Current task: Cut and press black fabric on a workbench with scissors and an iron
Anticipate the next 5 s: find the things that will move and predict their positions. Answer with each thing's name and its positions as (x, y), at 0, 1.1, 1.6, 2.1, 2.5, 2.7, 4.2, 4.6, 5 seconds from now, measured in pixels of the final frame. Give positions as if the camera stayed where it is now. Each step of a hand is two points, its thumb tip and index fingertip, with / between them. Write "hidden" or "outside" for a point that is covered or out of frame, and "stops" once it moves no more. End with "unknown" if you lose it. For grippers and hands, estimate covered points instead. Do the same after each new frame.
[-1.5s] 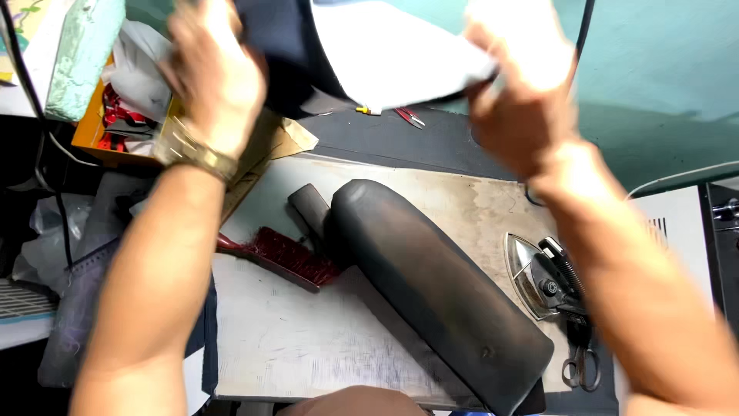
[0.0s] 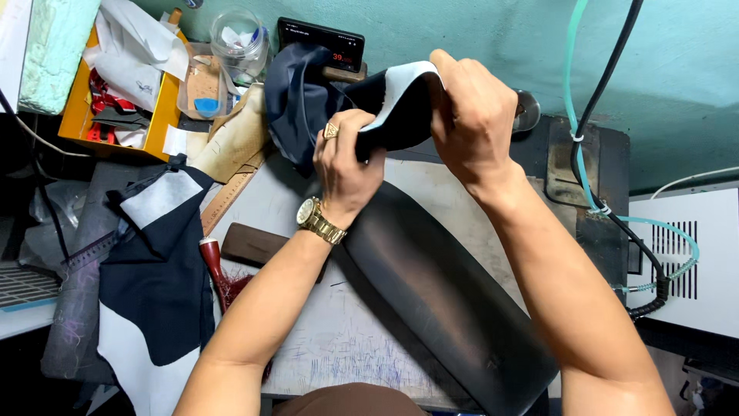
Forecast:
navy garment piece with satin lining and white patch: (341, 104) (347, 180) (354, 185) (345, 174) (337, 166) (345, 167) (362, 188) stops
left hand: (372, 137)/(372, 120) (332, 240)/(332, 216) (313, 187)/(329, 176) (359, 183)/(366, 183) (372, 239)/(361, 208) (365, 227)/(358, 195) (407, 265)/(417, 263) (402, 260)/(413, 258) (407, 262)/(418, 256)
right hand: (432, 73)/(438, 83) (463, 247)/(453, 236) (409, 284)/(418, 258) (396, 205)/(397, 190) (376, 176)/(370, 173) (405, 195)/(407, 182) (422, 269)/(428, 260) stops

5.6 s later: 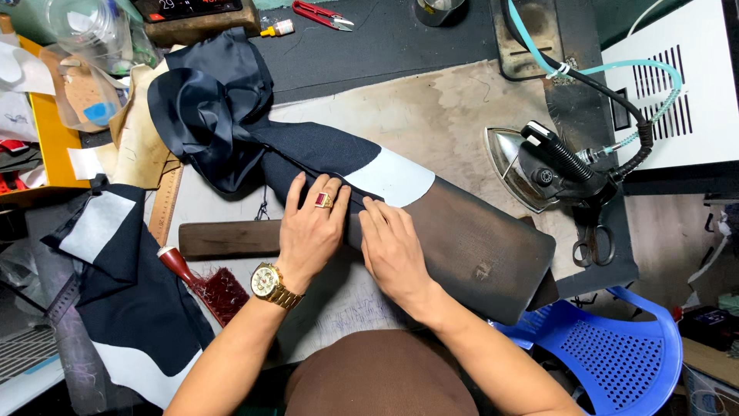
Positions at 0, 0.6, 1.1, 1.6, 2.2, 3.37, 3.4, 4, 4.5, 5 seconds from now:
navy garment piece with satin lining and white patch: (271, 144) (274, 142) (268, 142) (266, 129) (274, 148) (268, 160) (266, 161) (257, 162) (268, 156) (257, 148)
steam iron with black handle: (540, 169) (540, 169) (540, 169) (540, 169) (540, 169) (560, 155) (565, 153) (446, 254) (423, 246) (403, 232)
left hand: (339, 202)/(348, 186) (340, 199)/(351, 182) (329, 193)/(341, 171) (332, 172)/(339, 150) (344, 210)/(349, 190) (374, 230)/(383, 209) (374, 231)/(380, 208) (369, 229)/(373, 205) (279, 169)/(291, 153) (254, 146)/(258, 144)
right hand: (364, 227)/(362, 211) (366, 227)/(370, 212) (361, 226)/(368, 209) (356, 225)/(367, 210) (371, 240)/(379, 225) (560, 145)/(565, 124) (567, 137)/(575, 117) (445, 251)/(465, 235) (404, 242)/(442, 235) (386, 228)/(425, 225)

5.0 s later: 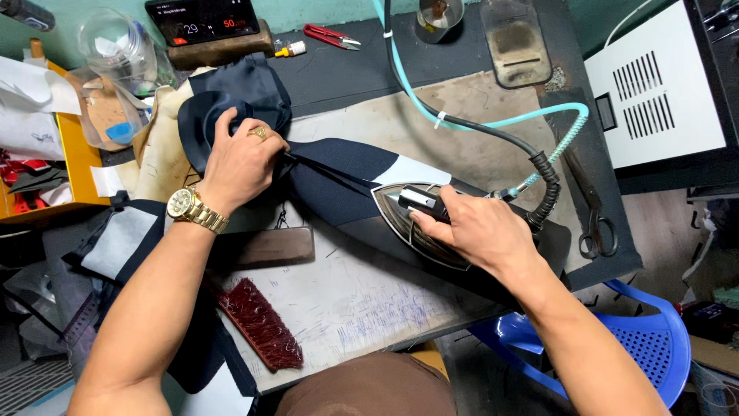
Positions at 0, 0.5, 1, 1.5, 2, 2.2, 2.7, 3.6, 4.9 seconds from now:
navy garment piece with satin lining and white patch: (283, 153) (283, 155) (278, 152) (274, 140) (269, 141) (273, 141) (257, 138) stops
steam iron with black handle: (430, 222) (418, 211) (393, 196) (393, 191) (370, 179) (361, 173) (363, 175) (353, 176) (377, 185)
narrow dark wooden clapper block: (263, 247) (263, 247) (263, 247) (263, 247) (263, 247) (263, 247) (263, 247) (257, 235) (240, 237)
left hand: (278, 152)/(282, 149) (282, 152)/(282, 150) (281, 154)/(280, 151) (310, 191)/(320, 137) (264, 151)/(273, 131) (267, 150)/(279, 137) (235, 150)/(238, 146) (259, 249)/(258, 224) (486, 328)/(494, 321)
right hand: (417, 215)/(451, 213) (407, 208)/(442, 206) (379, 196)/(415, 193) (376, 192)/(411, 188) (349, 176)/(389, 175) (338, 171)/(379, 169) (343, 172)/(381, 170) (326, 166)/(372, 164) (586, 341)/(575, 324)

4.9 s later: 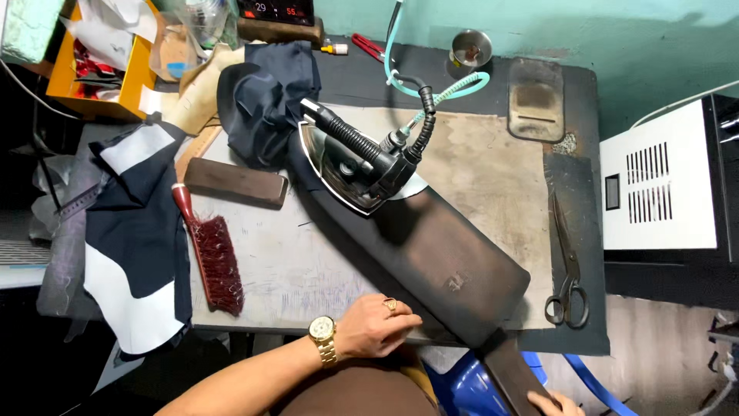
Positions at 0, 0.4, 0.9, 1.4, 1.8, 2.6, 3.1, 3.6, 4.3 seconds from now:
steam iron with black handle: (356, 159) (356, 159) (337, 154) (342, 157) (342, 153) (347, 158) (345, 154) stops
wide dark wooden clapper block: (510, 372) (402, 366) (312, 297) (236, 172) (218, 112) (277, 87) (275, 89) (277, 77) (284, 87)
left hand: (409, 326)/(419, 322) (356, 396)/(402, 334) (292, 310)/(313, 288) (213, 209)/(241, 161) (236, 160)/(250, 104) (273, 129)/(292, 63) (274, 133)/(289, 73) (280, 123)/(291, 66) (281, 128)/(295, 61)
right hand: (530, 412)/(524, 390) (412, 401)/(412, 371) (301, 121)/(340, 123) (314, 124)/(350, 131) (315, 119)/(346, 128) (315, 129)/(347, 139) (315, 120)/(349, 134) stops

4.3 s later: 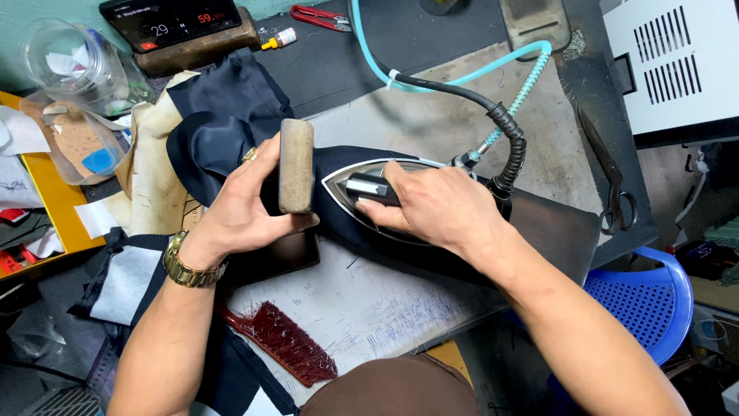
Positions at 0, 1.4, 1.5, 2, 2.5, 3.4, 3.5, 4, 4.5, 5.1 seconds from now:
steam iron with black handle: (387, 196) (380, 194) (380, 194) (389, 194) (415, 203) (387, 192) (383, 192) (386, 192) (393, 195) (437, 213)
wide dark wooden clapper block: (296, 168) (285, 166) (285, 165) (287, 168) (287, 168) (252, 158) (252, 153) (290, 159) (313, 171) (354, 184)
left hand: (315, 217)/(294, 127) (312, 217)/(290, 126) (312, 217)/(290, 127) (313, 219)/(289, 127) (312, 217)/(288, 127) (293, 212)/(262, 153) (290, 205)/(259, 154) (317, 218)/(291, 128) (323, 223)/(304, 135) (348, 226)/(348, 145)
right hand: (362, 202)/(402, 190) (353, 201)/(394, 188) (352, 203)/(393, 188) (369, 194)/(409, 184) (399, 213)/(436, 198) (357, 193)/(398, 186) (351, 192)/(392, 185) (350, 204)/(392, 180) (360, 205)/(406, 185) (414, 218)/(452, 199)

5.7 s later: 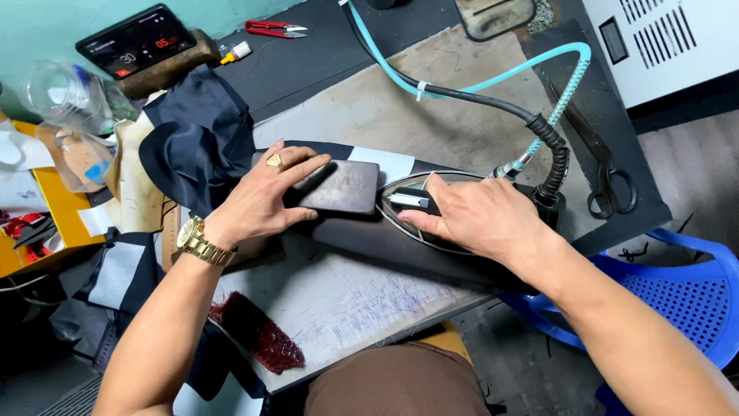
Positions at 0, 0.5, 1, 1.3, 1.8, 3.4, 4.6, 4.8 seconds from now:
navy garment piece with satin lining and white patch: (225, 144) (225, 144) (225, 144) (225, 144) (212, 131) (204, 121) stops
dark padded sleeve board: (398, 220) (398, 220) (398, 220) (418, 193) (380, 71) (361, 58) stops
steam iron with black handle: (445, 210) (480, 222) (492, 217) (586, 157) (592, 88) (484, 174) stops
wide dark wooden clapper block: (329, 185) (334, 187) (322, 178) (322, 178) (287, 74) (256, 87) stops
narrow dark wooden clapper block: (248, 254) (248, 254) (248, 254) (248, 254) (248, 254) (184, 203) (158, 251) (158, 251)
dark fabric piece with two white patches: (121, 300) (121, 300) (121, 300) (121, 300) (121, 300) (121, 300) (165, 331) (168, 328)
left hand: (318, 215)/(329, 158) (324, 217)/(334, 178) (388, 286)/(385, 276) (418, 227)/(402, 245) (399, 81)/(396, 108) (220, 213)/(201, 188) (180, 359)/(171, 353) (136, 372)/(133, 362)
right hand: (405, 218)/(446, 204) (458, 223)/(497, 212) (477, 219)/(521, 206) (580, 115)/(608, 130) (592, 35)/(620, 72) (448, 341)/(449, 345) outside (246, 386)/(245, 354)

